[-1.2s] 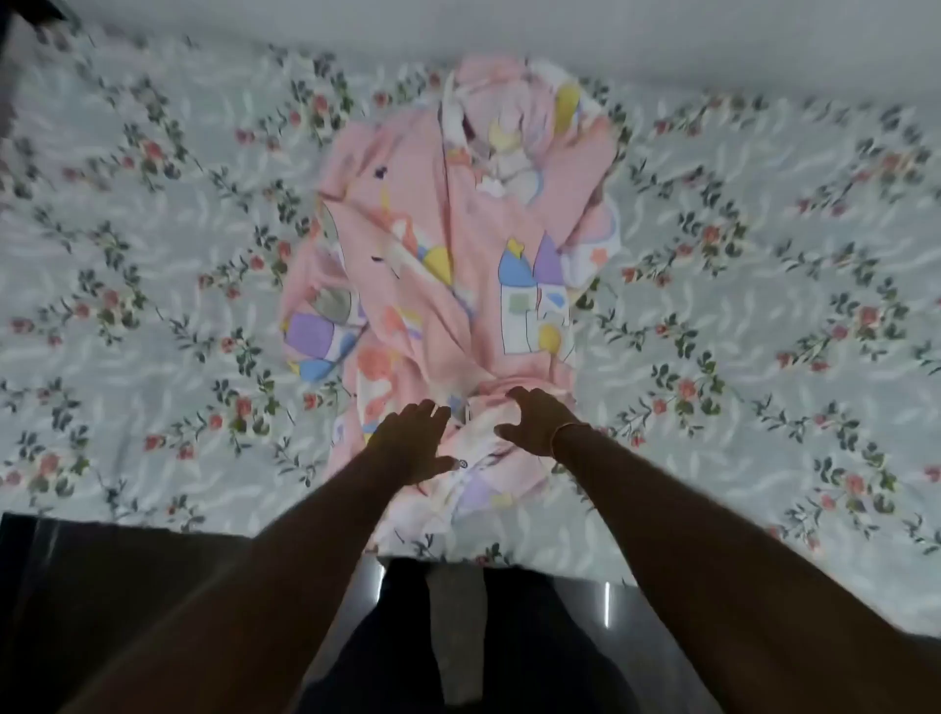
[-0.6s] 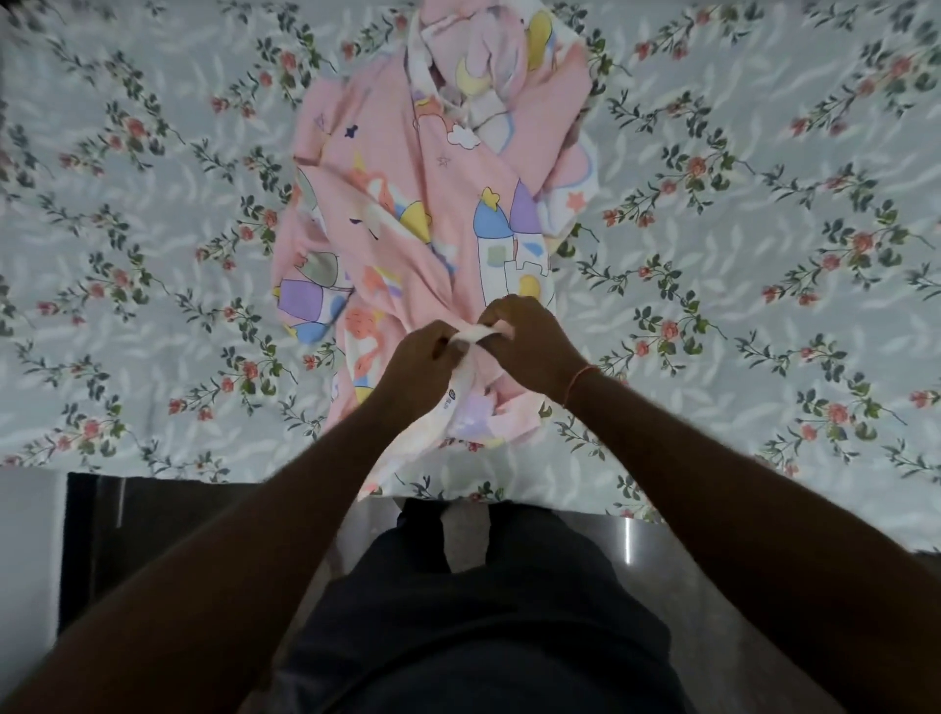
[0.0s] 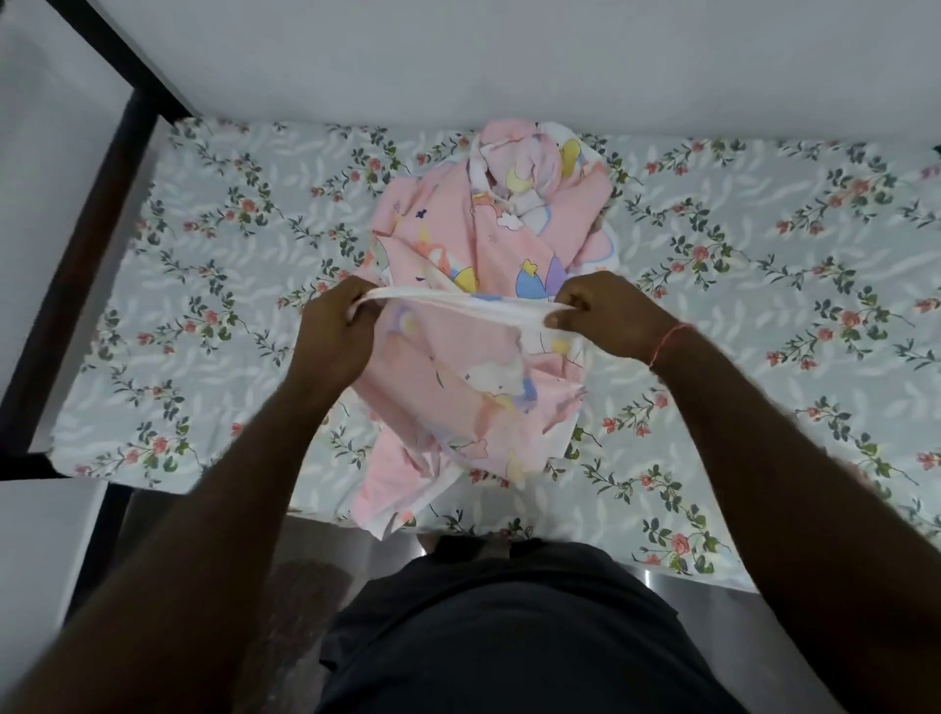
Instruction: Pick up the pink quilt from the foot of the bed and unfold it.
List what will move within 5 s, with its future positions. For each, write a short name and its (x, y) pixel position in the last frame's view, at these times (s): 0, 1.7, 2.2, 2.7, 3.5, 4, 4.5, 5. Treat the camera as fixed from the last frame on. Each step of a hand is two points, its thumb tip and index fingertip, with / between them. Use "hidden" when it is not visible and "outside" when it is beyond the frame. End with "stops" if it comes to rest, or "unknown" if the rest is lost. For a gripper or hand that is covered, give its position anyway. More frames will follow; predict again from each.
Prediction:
pink cartoon-print quilt: (478, 317) (470, 367) (473, 319) (454, 324) (401, 328) (405, 318) (395, 306) (381, 318)
left hand: (374, 297)/(381, 298) (465, 365)/(452, 339) (183, 241)/(198, 217) (253, 423)/(234, 401) (364, 418)/(337, 379) (345, 352)/(389, 360) (352, 365)/(400, 390) (385, 413)/(423, 407)
right hand: (547, 317)/(571, 323) (512, 288)/(483, 269) (659, 233)/(647, 216) (478, 366)/(467, 324) (387, 389)/(399, 411) (391, 395)/(408, 404) (376, 437)/(361, 391) (360, 425)/(308, 421)

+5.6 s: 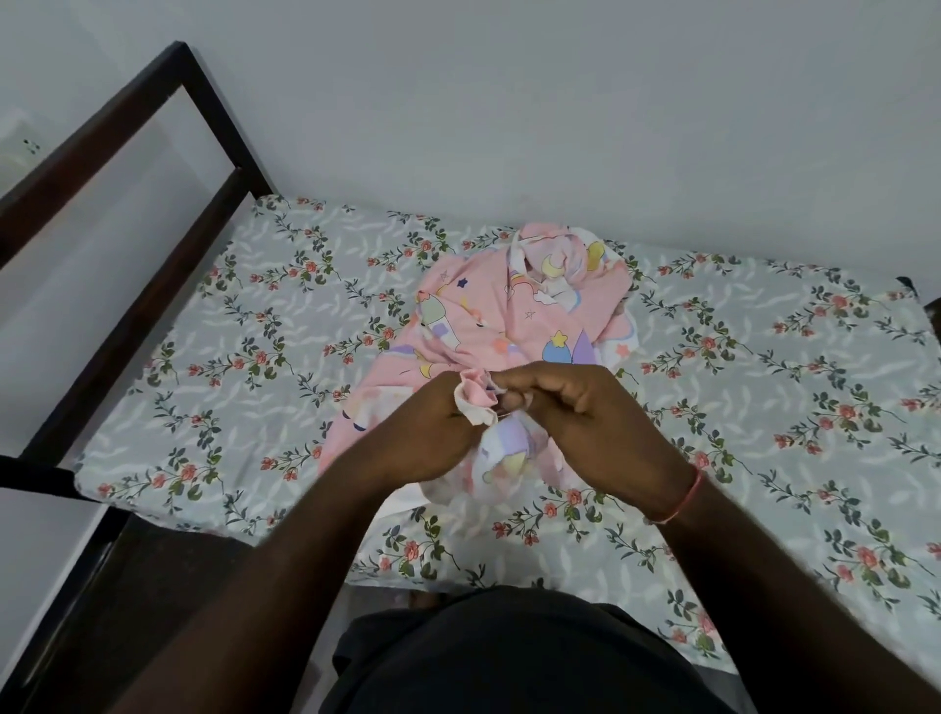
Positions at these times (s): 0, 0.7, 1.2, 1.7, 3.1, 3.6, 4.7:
pink cartoon-print quilt: (482, 342) (494, 348) (483, 340) (483, 346) (475, 353) stops
left hand: (499, 402)/(538, 413) (469, 354)/(503, 345) (528, 389)/(546, 402) (509, 400)/(530, 413) (497, 414)/(500, 414) (491, 397)/(521, 378) (483, 408)/(489, 389)
right hand: (518, 396)/(483, 378) (529, 372)/(543, 388) (504, 395)/(476, 379) (528, 354)/(530, 372) (520, 361)/(509, 368) (523, 351)/(529, 367) (478, 427)/(482, 421)

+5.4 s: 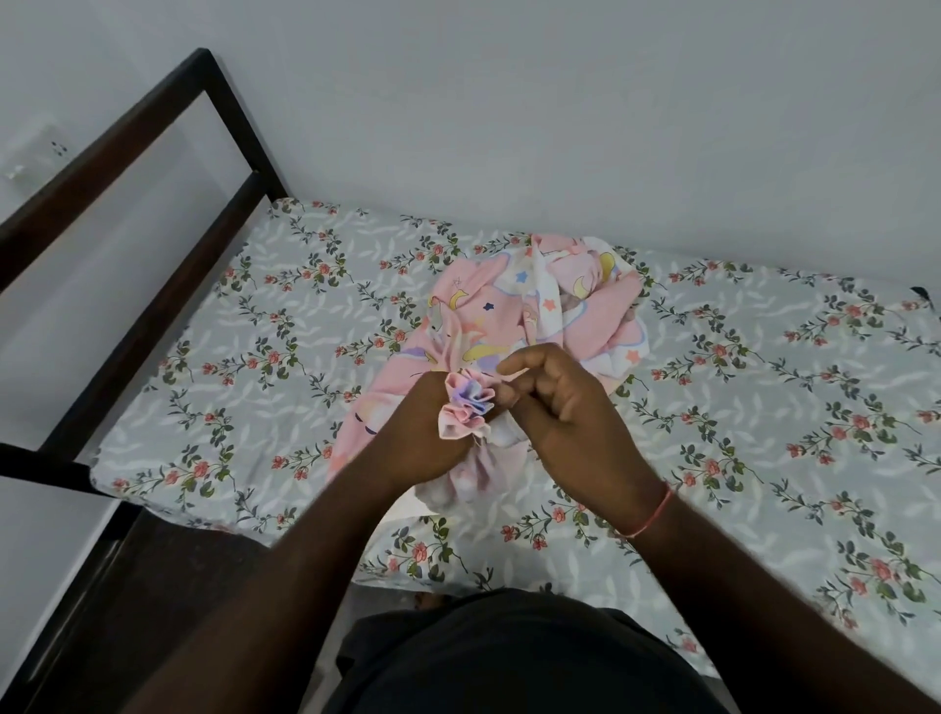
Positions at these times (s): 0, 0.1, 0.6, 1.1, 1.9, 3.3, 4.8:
left hand: (484, 400)/(483, 420) (480, 389)/(488, 401) (539, 410)/(553, 391) (522, 395)/(527, 395) (523, 402)/(532, 384) (494, 382)/(498, 381) (532, 408)/(533, 412)
right hand: (503, 391)/(493, 374) (499, 408)/(507, 402) (508, 396)/(477, 381) (531, 343)/(532, 356) (524, 342)/(521, 350) (525, 374)/(530, 384) (536, 341)/(527, 354)

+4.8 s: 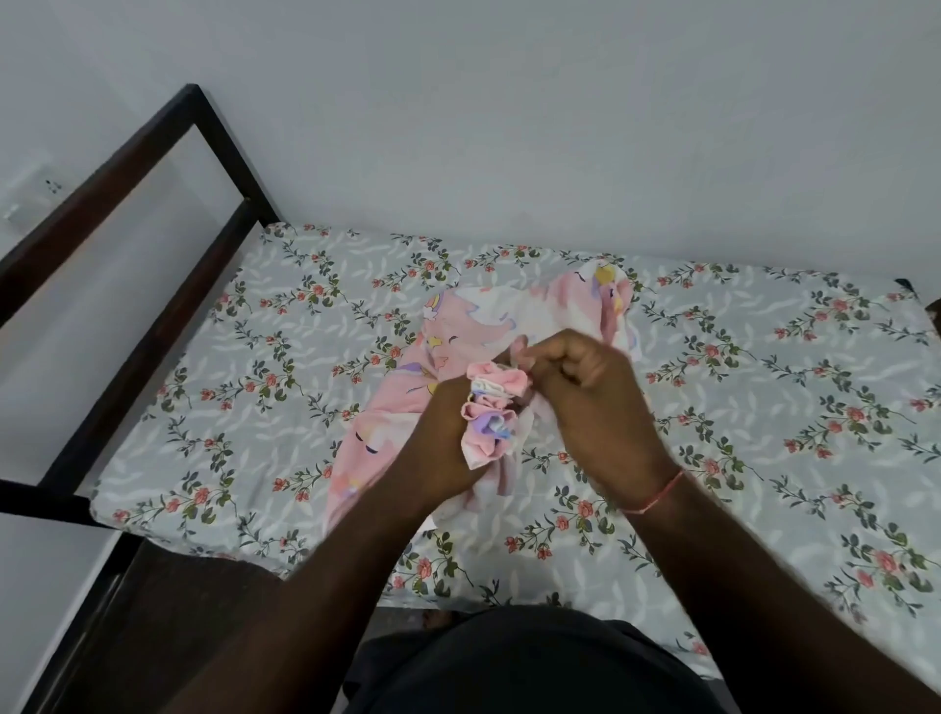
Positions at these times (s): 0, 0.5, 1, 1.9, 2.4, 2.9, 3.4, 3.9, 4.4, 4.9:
left hand: (521, 417)/(524, 421) (495, 390)/(500, 369) (517, 394)/(508, 402) (497, 377)/(488, 392) (515, 398)/(513, 399) (489, 390)/(505, 359) (498, 390)/(498, 379) (507, 407)/(517, 389) (509, 404)/(505, 399) (501, 393)/(508, 389)
right hand: (523, 352)/(515, 364) (514, 398)/(528, 414) (509, 386)/(477, 368) (508, 378)/(496, 348) (517, 357)/(504, 354) (552, 348)/(563, 372) (508, 388)/(503, 359) (524, 378)/(492, 361) (564, 329)/(573, 353) (521, 392)/(521, 369)

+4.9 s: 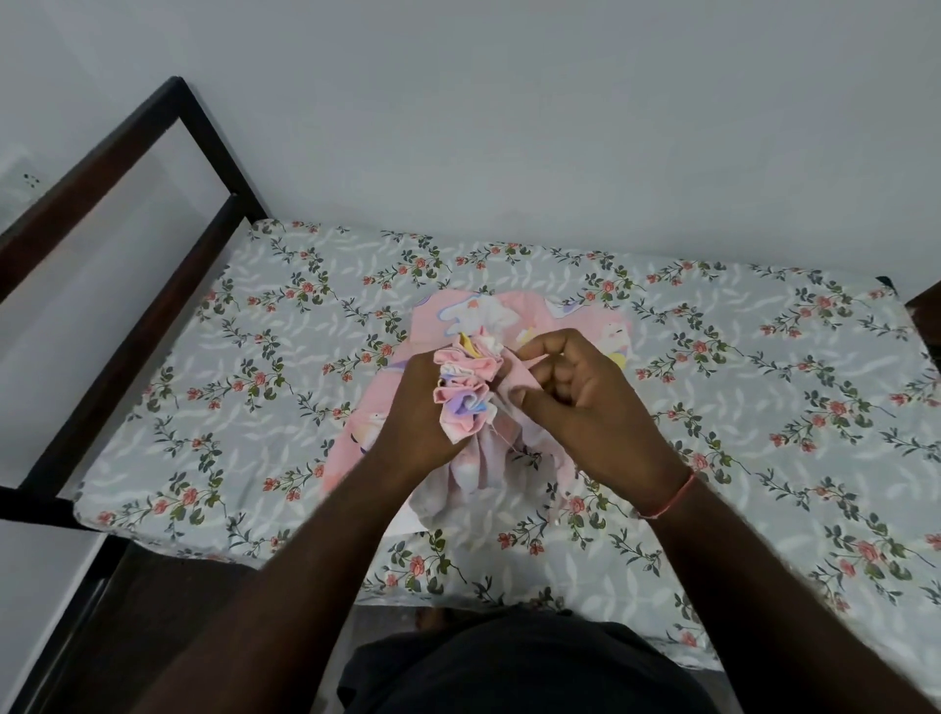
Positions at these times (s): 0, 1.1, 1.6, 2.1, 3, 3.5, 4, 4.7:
pink cartoon-print quilt: (468, 390) (524, 382) (550, 385) (505, 394) (463, 391) (467, 387) (478, 390) (481, 397)
left hand: (495, 389)/(502, 385) (570, 418)/(578, 395) (578, 377)/(562, 389) (532, 399)/(530, 380) (499, 403)/(492, 393) (498, 372)/(493, 380) (514, 395)/(524, 380) (513, 363)/(514, 352)
right hand: (515, 388)/(515, 365) (578, 356)/(566, 360) (602, 386)/(608, 395) (560, 380)/(539, 356) (516, 372)/(518, 347) (548, 338)/(540, 343) (567, 340)/(564, 350) (568, 361)/(567, 380)

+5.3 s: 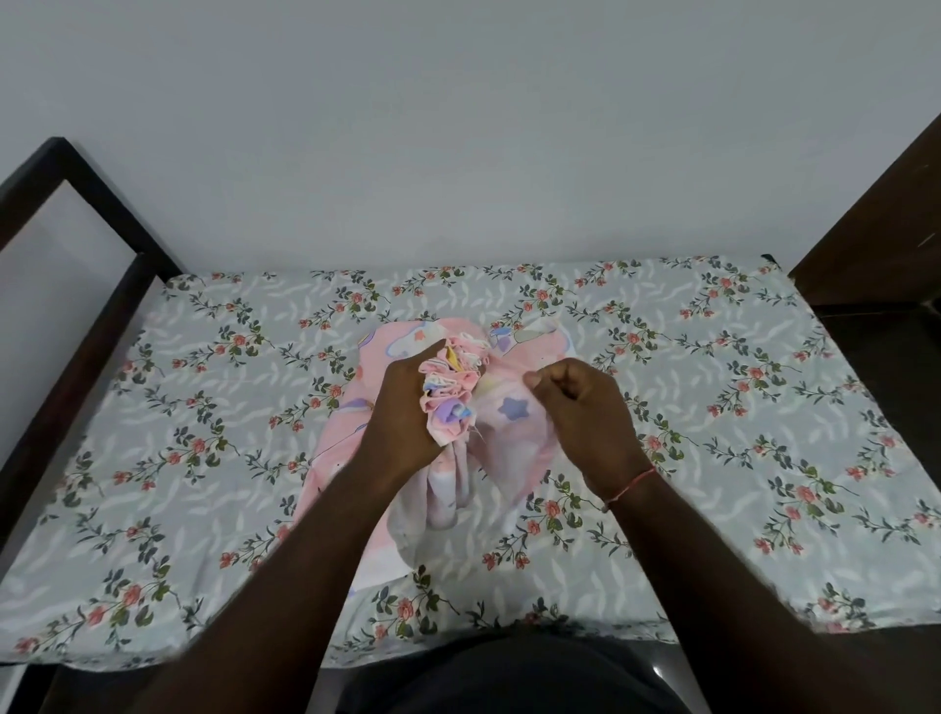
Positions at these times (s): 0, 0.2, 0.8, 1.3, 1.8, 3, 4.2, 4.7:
pink cartoon-print quilt: (456, 424) (461, 420) (457, 424) (456, 424) (460, 422) (437, 425) (417, 425) (450, 435)
left hand: (474, 379)/(470, 384) (500, 418)/(510, 397) (472, 379)/(475, 380) (479, 403)/(485, 394) (503, 420)/(515, 378) (454, 365)/(446, 361) (306, 339)/(267, 324) (440, 372)/(431, 347)
right hand: (527, 374)/(533, 395) (518, 363)/(506, 369) (534, 372)/(546, 387) (493, 400)/(480, 351) (516, 378)/(501, 374) (499, 351)/(499, 370) (625, 415)/(619, 412) (498, 416)/(493, 399)

